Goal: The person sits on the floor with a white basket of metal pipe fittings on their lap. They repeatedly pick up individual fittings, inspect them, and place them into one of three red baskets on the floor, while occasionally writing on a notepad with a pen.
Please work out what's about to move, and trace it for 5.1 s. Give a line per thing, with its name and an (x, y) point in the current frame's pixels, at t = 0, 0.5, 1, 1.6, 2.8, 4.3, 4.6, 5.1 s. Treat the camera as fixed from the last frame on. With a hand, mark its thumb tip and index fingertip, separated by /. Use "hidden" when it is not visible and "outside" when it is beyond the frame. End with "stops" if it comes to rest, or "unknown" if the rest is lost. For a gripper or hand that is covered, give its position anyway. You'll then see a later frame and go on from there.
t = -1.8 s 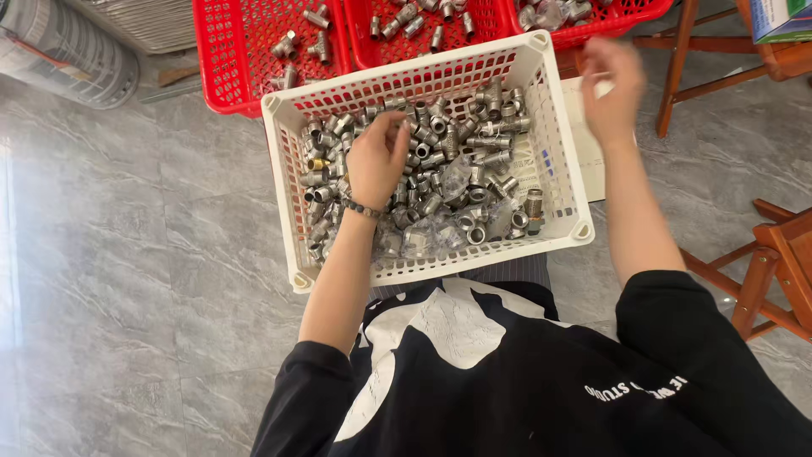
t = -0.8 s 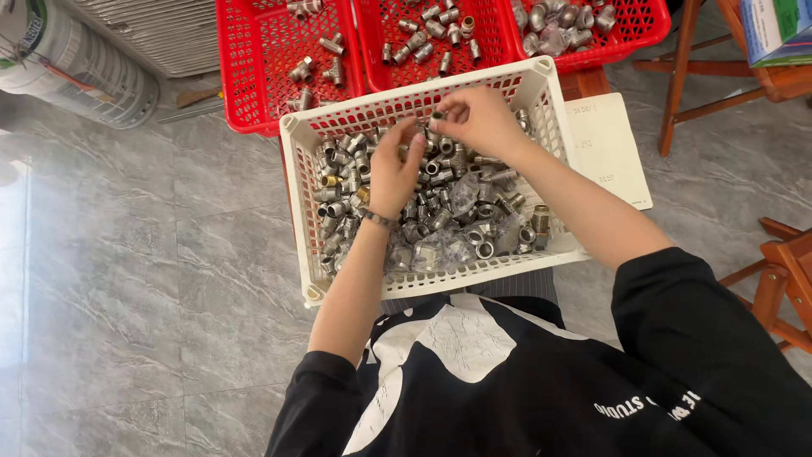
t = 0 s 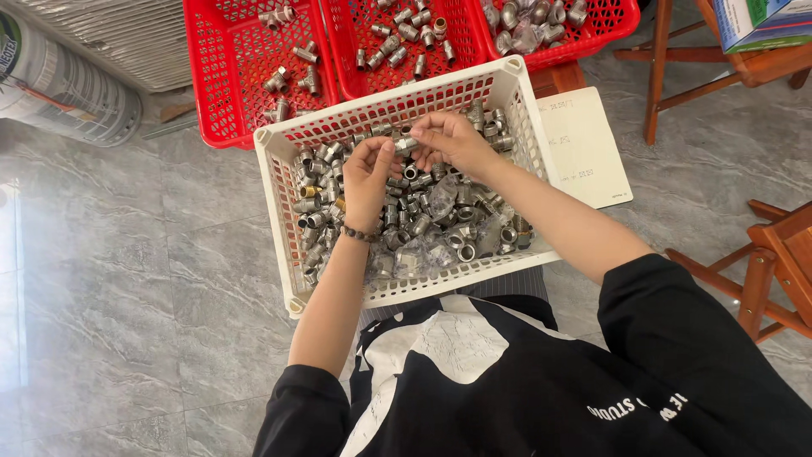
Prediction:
straight silver pipe fitting: (406, 145) (407, 146) (404, 140) (405, 142) (407, 150) (410, 156) (413, 131) (423, 39)
left hand: (388, 142)/(393, 139) (392, 145)/(394, 140) (400, 153)/(392, 136) (396, 147)/(396, 138) (403, 156)/(393, 147) (410, 161)/(398, 165) (404, 154)/(400, 149) (384, 152)/(392, 154)
right hand: (411, 134)/(409, 138) (411, 132)/(415, 140) (413, 147)/(412, 127) (412, 138)/(411, 131) (411, 164)/(408, 146) (415, 159)/(420, 148) (419, 124)/(418, 118) (435, 11)/(433, 18)

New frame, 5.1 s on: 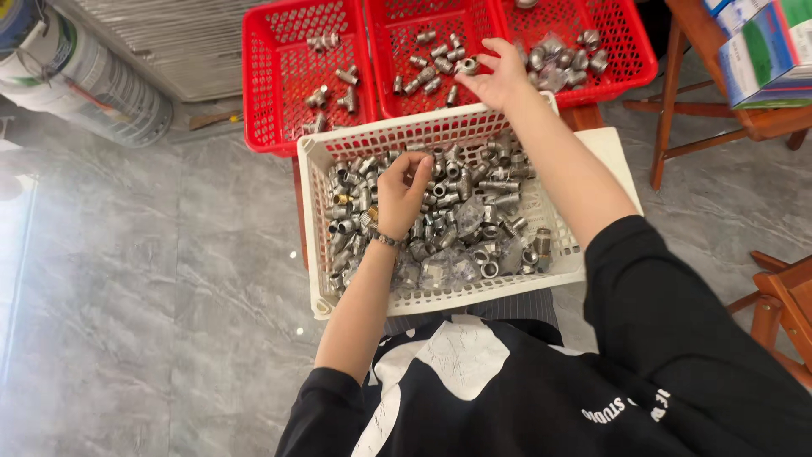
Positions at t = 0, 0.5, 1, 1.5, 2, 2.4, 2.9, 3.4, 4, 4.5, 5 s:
straight silver pipe fitting: (466, 66) (445, 74) stops
blue and white pen: hidden hidden hidden (665, 154) (631, 180) (630, 155) (623, 158) (621, 157) (621, 156) (620, 156) (589, 161)
left hand: (428, 160)/(433, 163) (461, 188)/(463, 187) (467, 195)/(467, 192) (466, 194)/(467, 193) (466, 196)/(464, 195) (463, 195)/(462, 194) (464, 196)/(462, 196) (464, 197)/(463, 197) (466, 198)/(463, 199) (465, 199)/(462, 199) (456, 187)/(455, 187)
right hand: (479, 43)/(473, 50) (575, 93)/(572, 88) (558, 186)/(555, 189) (649, 129)/(657, 143) (604, 155)/(615, 160) (606, 128)/(612, 141) (604, 138)/(611, 149) (603, 135)/(609, 146) (601, 136)/(608, 148) (605, 138)/(611, 150) (583, 143)/(583, 135)

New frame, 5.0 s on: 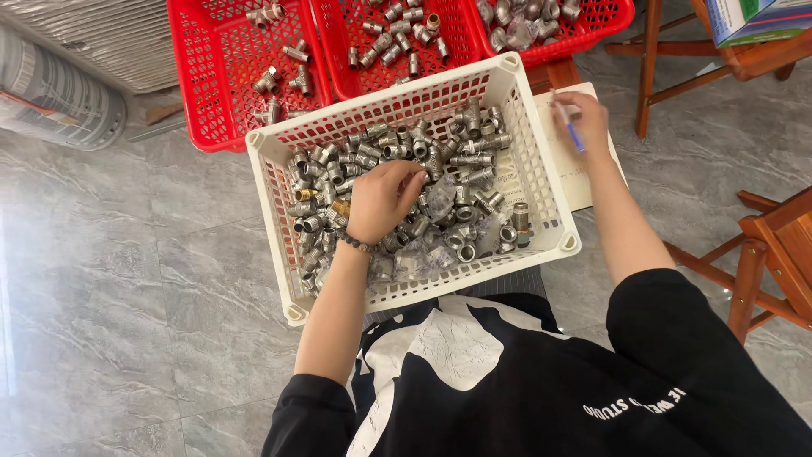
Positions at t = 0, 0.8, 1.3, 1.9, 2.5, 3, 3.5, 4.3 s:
silver tee pipe fitting: (495, 143) hidden hidden (443, 144) (394, 147) (395, 148) (397, 136) (410, 139)
left hand: (420, 173)/(420, 172) (395, 158)/(396, 166) (403, 157)/(403, 163) (408, 160)/(408, 162) (369, 144)/(379, 151) (369, 144)/(374, 143) (384, 151)/(379, 138) (407, 163)/(391, 142)
right hand: (559, 103)/(559, 95) (484, 131)/(485, 128) (486, 138)/(497, 126) (449, 157)/(460, 136) (416, 124)/(410, 129) (410, 132)/(408, 135) (416, 121)/(412, 133) (429, 113)/(426, 120)

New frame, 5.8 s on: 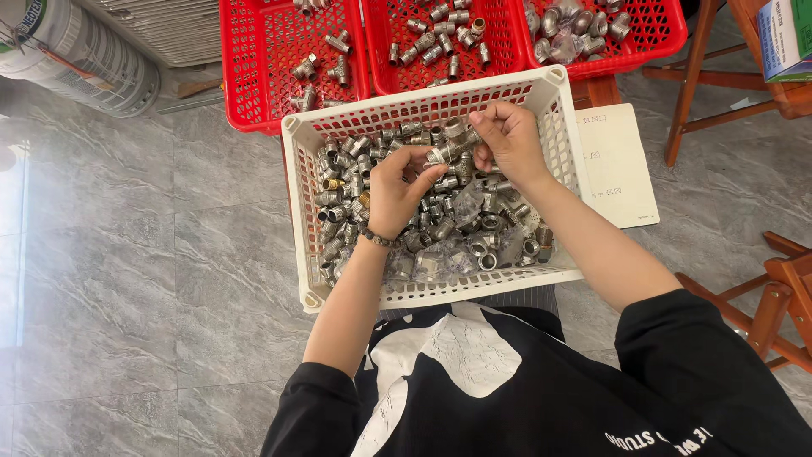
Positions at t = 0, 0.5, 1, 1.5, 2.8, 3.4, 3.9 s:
blue and white pen: hidden hidden hidden hidden (671, 134) (648, 134) (650, 136)
silver tee pipe fitting: (454, 141) (431, 104) (337, 56) (283, 48) stops
left hand: (445, 168)/(430, 151) (427, 152)/(402, 123) (459, 175)/(449, 169) (469, 185)/(472, 178) (462, 187)/(468, 182) stops
right hand: (470, 112)/(479, 133) (447, 80)/(444, 93) (331, 39)/(336, 49) (475, 16)/(464, 6) (661, 105)/(665, 118) (624, 104)/(632, 119) (626, 108)/(630, 116)

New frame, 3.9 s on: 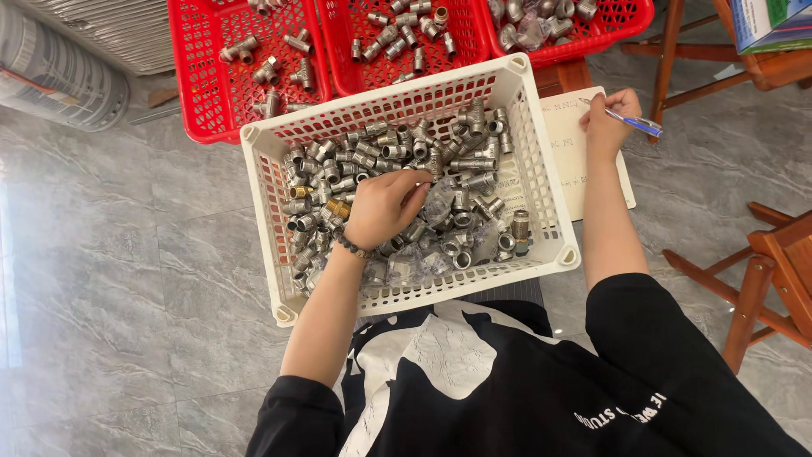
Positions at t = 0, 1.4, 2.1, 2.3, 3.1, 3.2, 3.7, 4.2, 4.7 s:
blue and white pen: (623, 118) (616, 157) hidden hidden hidden hidden hidden hidden hidden
silver tee pipe fitting: (473, 164) (473, 164) (473, 164) (473, 164) (464, 171) (468, 175) (438, 151) (398, 140) (398, 143)
left hand: (425, 184)/(432, 180) (431, 190)/(437, 187) (421, 184)/(426, 180) (419, 182)/(422, 177) (423, 180)/(428, 177) (423, 181)/(428, 177) (420, 181)/(418, 145) (387, 157)/(378, 141) (372, 154)/(373, 137)
right hand: (598, 90)/(603, 98) (594, 139)/(597, 145) (549, 134)/(547, 99) (558, 94)/(563, 69) (492, 204)/(473, 180) (491, 205)/(481, 191) (452, 151)/(445, 145) (424, 131)/(417, 139) (418, 146)/(419, 144)

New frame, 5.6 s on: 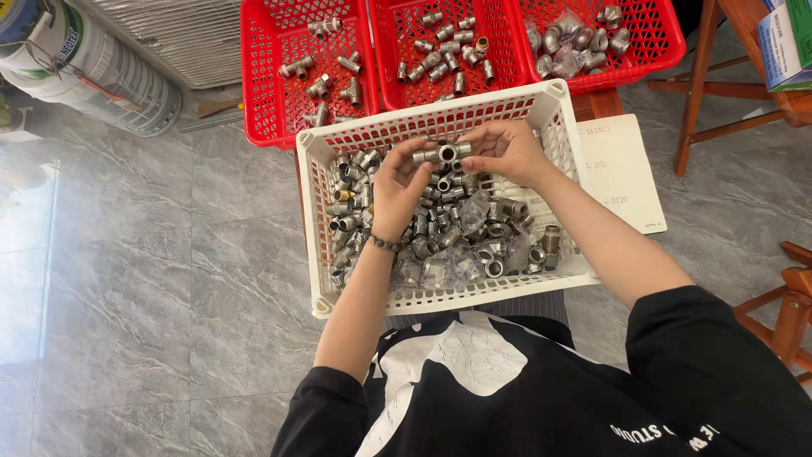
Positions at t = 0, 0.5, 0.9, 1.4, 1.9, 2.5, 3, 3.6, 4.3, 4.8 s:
silver tee pipe fitting: (443, 154) (452, 174) (435, 156) (453, 165) (441, 148) (446, 140) (355, 96) (326, 81) (318, 82) (318, 82)
left hand: (429, 166)/(426, 141) (452, 180)/(448, 154) (431, 166)/(421, 139) (439, 172)/(446, 141) (426, 157)/(417, 134) (436, 160)/(426, 148) (359, 110)/(344, 104) (330, 76)/(314, 61) (505, 291)/(502, 274) (500, 290)/(502, 284)
right hand: (461, 167)/(461, 143) (449, 176)/(444, 157) (452, 174)/(446, 157) (446, 175)/(459, 159) (461, 143)/(460, 130) (467, 133)/(459, 141) (460, 134)/(460, 148) (452, 137)/(454, 146) (622, 52)/(603, 57) (562, 164)/(565, 154)

